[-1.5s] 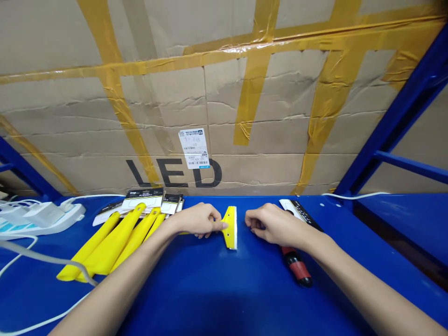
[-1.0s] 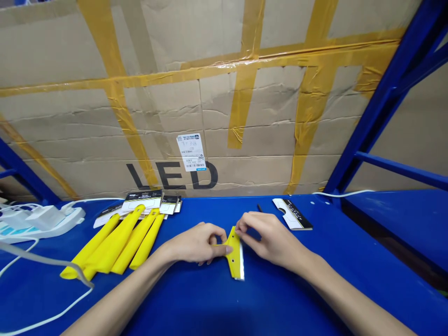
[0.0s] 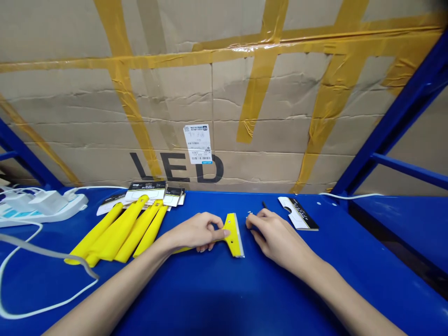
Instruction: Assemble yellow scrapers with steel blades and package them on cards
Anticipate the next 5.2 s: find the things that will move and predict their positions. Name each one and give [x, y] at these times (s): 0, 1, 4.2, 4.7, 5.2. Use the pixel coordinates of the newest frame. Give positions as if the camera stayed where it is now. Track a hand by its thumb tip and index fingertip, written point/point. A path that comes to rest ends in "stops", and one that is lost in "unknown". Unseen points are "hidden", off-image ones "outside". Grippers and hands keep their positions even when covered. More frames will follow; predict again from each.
yellow scraper with steel blade: [223, 236] [220, 232] [227, 221] [227, 222] [224, 226]
right hand: [256, 227]/[248, 229] [239, 231]/[239, 241] [249, 216]/[255, 206] [249, 217]/[252, 208] [247, 217]/[248, 211]

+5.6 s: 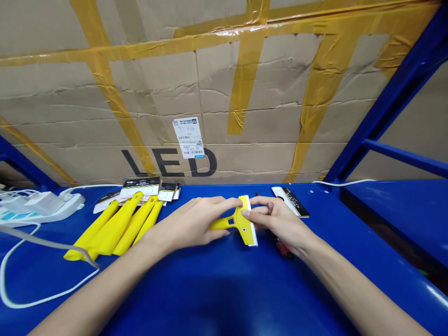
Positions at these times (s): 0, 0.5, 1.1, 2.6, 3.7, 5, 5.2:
yellow scraper with steel blade: [223, 223] [225, 221] [206, 208] [208, 235] [205, 228] [212, 238] [210, 239]
left hand: [228, 231]/[243, 207] [212, 226]/[245, 233] [220, 206]/[226, 201] [227, 215]/[223, 206] [217, 206]/[214, 198] [229, 218]/[227, 212] [230, 219]/[228, 213]
right hand: [237, 215]/[240, 206] [237, 212]/[237, 205] [250, 202]/[245, 201] [244, 211]/[246, 214] [251, 215]/[245, 222] [236, 206]/[233, 198] [234, 207]/[231, 198]

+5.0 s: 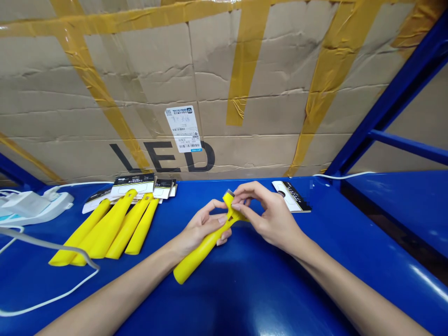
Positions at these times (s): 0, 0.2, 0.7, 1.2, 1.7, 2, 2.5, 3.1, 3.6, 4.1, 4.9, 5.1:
yellow scraper with steel blade: [211, 239] [210, 240] [211, 235] [204, 226] [204, 227] [204, 227] [207, 233] [193, 229] [190, 238] stops
red and black screwdriver: [279, 236] [279, 236] [279, 236] [268, 204] [272, 203] [274, 204] [273, 200] [249, 201] [252, 207] [257, 206] stops
left hand: [230, 217]/[228, 210] [231, 218]/[228, 211] [228, 215]/[224, 208] [217, 200]/[210, 194] [218, 199]/[208, 194] [218, 200]/[209, 195] [223, 206]/[210, 199] [207, 203]/[195, 197] [209, 212]/[194, 202] stops
right hand: [237, 203]/[234, 195] [234, 205]/[232, 195] [246, 188]/[249, 179] [268, 210]/[265, 204] [270, 206]/[267, 199] [272, 205]/[268, 199] [281, 191]/[284, 187] [260, 190]/[258, 193] [267, 195]/[268, 189] [273, 191]/[274, 192] [275, 191]/[272, 189] [272, 195]/[269, 186]

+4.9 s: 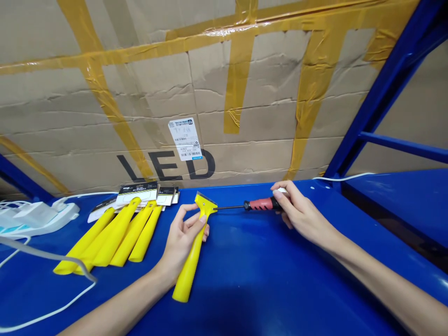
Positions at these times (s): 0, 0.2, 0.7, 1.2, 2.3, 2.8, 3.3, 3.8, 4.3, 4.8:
right hand: [273, 191]/[271, 191] [271, 196]/[268, 188] [271, 192]/[268, 192] [270, 195]/[268, 192] [269, 194]/[269, 199] [267, 200]/[267, 195] [264, 198]/[263, 201] [259, 210]/[260, 204] [264, 201]/[267, 199] [263, 204]/[265, 199]

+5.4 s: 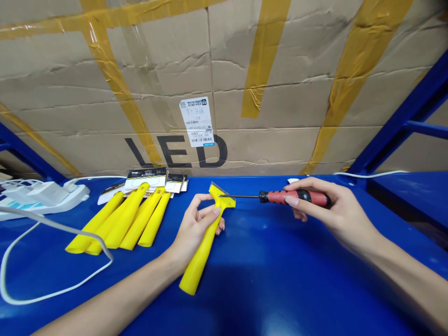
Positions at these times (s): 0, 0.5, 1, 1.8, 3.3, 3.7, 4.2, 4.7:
red and black screwdriver: [276, 197] [278, 199] [282, 199] [284, 197] [283, 201] [281, 201] [281, 202] [284, 201]
right hand: [285, 197]/[285, 192] [295, 183]/[291, 187] [292, 192]/[291, 183] [293, 191]/[290, 184] [297, 184]/[297, 189] [295, 185]/[292, 189] [289, 195]/[286, 183] [292, 193]/[288, 189]

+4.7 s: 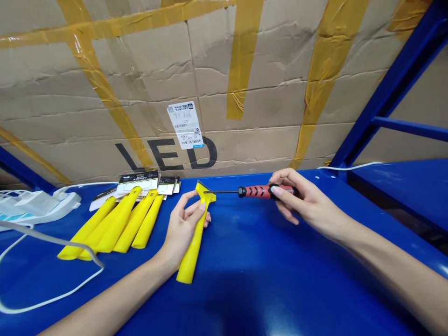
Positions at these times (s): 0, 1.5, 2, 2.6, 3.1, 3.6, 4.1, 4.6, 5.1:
yellow scraper with steel blade: [196, 231] [196, 233] [202, 237] [201, 235] [223, 225] [225, 206] [215, 207] [219, 189] [215, 174]
red and black screwdriver: [253, 191] [261, 203] [274, 183] [266, 203] [292, 212] stops
black and white packaging card: [283, 179] [283, 179] [283, 179] [283, 179] [299, 179] [297, 175] [289, 168] [284, 181] [270, 188]
left hand: [211, 203]/[201, 193] [217, 206]/[208, 198] [219, 207]/[208, 197] [219, 206]/[211, 199] [245, 195]/[238, 192] [234, 181]/[234, 184] [224, 177]/[229, 183] [212, 169]/[216, 171] [202, 169]/[208, 163]
right hand: [272, 187]/[271, 184] [265, 194]/[270, 202] [277, 183]/[269, 176] [267, 211]/[256, 199] [283, 193]/[285, 187] [301, 185]/[292, 184] [288, 170]/[292, 186] [278, 180]/[283, 191] [265, 195]/[274, 201]

